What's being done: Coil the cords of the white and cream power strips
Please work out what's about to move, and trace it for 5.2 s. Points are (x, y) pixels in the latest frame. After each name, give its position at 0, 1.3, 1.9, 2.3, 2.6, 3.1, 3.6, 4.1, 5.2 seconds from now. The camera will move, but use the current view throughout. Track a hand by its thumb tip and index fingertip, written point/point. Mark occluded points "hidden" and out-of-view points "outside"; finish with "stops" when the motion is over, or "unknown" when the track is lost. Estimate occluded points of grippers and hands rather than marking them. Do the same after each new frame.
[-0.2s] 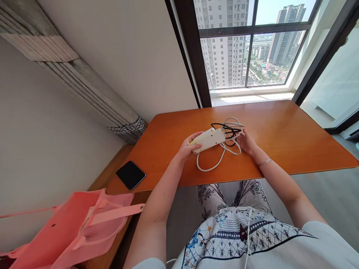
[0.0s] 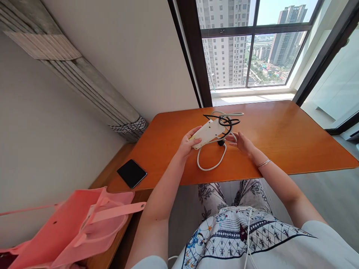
cream power strip with black cord: (208, 134) (196, 133) (181, 140) (191, 141) (194, 140) (192, 141) (171, 125) (167, 130) (210, 155)
white power strip with pale cord: (203, 129) (193, 128) (173, 138) (185, 139) (187, 136) (185, 137) stops
left hand: (202, 139)/(202, 128) (192, 139)/(187, 124) (180, 142)/(172, 134) (188, 147)/(183, 137) (192, 138)/(191, 133) (198, 136)/(195, 132) (161, 114)/(165, 118) unknown
right hand: (235, 131)/(226, 135) (248, 127)/(247, 116) (280, 110)/(280, 108) (297, 105)/(298, 99) (277, 113)/(275, 107) (264, 124)/(268, 110) (278, 118)/(279, 115) (285, 114)/(288, 114) (261, 123)/(266, 112)

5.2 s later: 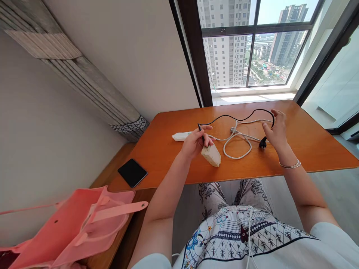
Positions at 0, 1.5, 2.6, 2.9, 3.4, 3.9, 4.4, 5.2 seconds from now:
cream power strip with black cord: (211, 155) (215, 165) (213, 153) (212, 151) (217, 168) (218, 176) (220, 155) (218, 169)
left hand: (206, 130)/(210, 133) (232, 153)/(229, 163) (197, 119)/(204, 125) (222, 133)/(227, 137) (229, 137)/(229, 159) (209, 123)/(209, 144) (212, 132)/(212, 138) (239, 142)/(239, 151)
right hand: (261, 123)/(266, 112) (225, 152)/(218, 134) (231, 151)/(224, 139) (230, 154)/(224, 152) (225, 149)/(222, 142) (235, 133)/(225, 140) (225, 153)/(225, 134) (226, 168)/(228, 160)

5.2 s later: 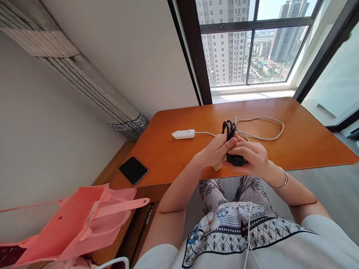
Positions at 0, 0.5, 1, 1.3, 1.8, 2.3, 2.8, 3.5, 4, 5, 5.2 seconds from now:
cream power strip with black cord: (218, 164) (219, 168) (221, 167) (223, 163) (223, 161) (223, 162) (237, 153) (240, 136) (242, 134) (280, 112) (283, 110)
left hand: (238, 138)/(238, 147) (222, 166)/(232, 148) (218, 128)/(224, 132) (217, 117)/(219, 125) (217, 116)/(222, 131) (208, 118)/(213, 130) (219, 126)/(219, 137) (230, 141)/(231, 138) (233, 137)/(232, 135) (230, 149)/(231, 147) (230, 149)/(231, 147)
right hand: (225, 164)/(227, 156) (223, 162)/(220, 131) (241, 128)/(234, 135) (243, 132)/(238, 136) (242, 135)/(236, 136) (223, 166)/(220, 154) (237, 165)/(233, 145) (243, 133)/(242, 133) (244, 133)/(245, 133) unknown

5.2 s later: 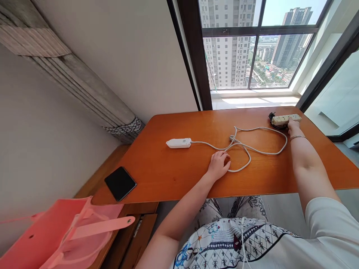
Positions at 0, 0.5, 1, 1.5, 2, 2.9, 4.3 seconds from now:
cream power strip with black cord: (286, 120) (285, 120) (285, 120) (284, 119) (285, 121) (290, 127) (290, 127)
left hand: (229, 162)/(230, 159) (228, 162)/(230, 160) (228, 162)/(231, 160) (229, 162)/(230, 160) (229, 162)/(231, 160) (220, 160)/(221, 154) (216, 178)/(217, 180)
right hand: (288, 116)/(289, 116) (287, 119)/(295, 122) (276, 127)/(280, 125) (273, 127)/(277, 125) (274, 125)/(277, 125) (269, 147)/(266, 147) (316, 122)/(305, 129)

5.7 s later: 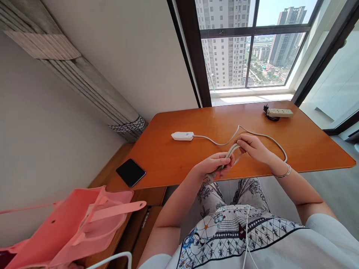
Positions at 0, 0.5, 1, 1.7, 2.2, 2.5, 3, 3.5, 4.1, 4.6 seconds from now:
left hand: (230, 158)/(230, 165) (209, 132)/(210, 143) (210, 134)/(216, 141) (233, 152)/(232, 165) (225, 143)/(225, 157) (222, 141)/(223, 151) (221, 139)/(219, 153) (204, 130)/(209, 144) (218, 140)/(218, 151) (218, 137)/(221, 149)
right hand: (235, 141)/(235, 148) (235, 145)/(227, 148) (234, 170)/(226, 158) (237, 146)/(235, 152) (243, 148)/(236, 147) (244, 145)/(234, 148) (245, 139)/(238, 147) (249, 146)/(227, 151) (238, 143)/(233, 143) (234, 146)/(230, 145)

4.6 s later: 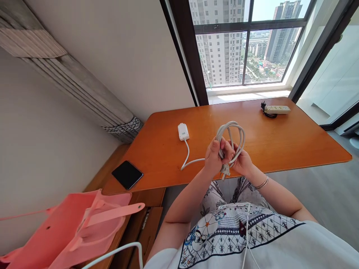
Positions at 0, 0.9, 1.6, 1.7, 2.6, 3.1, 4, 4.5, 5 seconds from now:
left hand: (215, 136)/(219, 148) (197, 128)/(204, 143) (215, 136)/(218, 145) (216, 137)/(221, 144) (198, 130)/(202, 144) (187, 123)/(201, 138) (215, 131)/(218, 143) (211, 135)/(214, 149) (212, 134)/(213, 149)
right hand: (232, 144)/(228, 143) (243, 149)/(221, 152) (244, 137)/(240, 148) (244, 135)/(243, 148) (238, 142)/(235, 144) (225, 159)/(220, 147) (241, 142)/(236, 142) (244, 137)/(247, 149) (250, 141)/(245, 152)

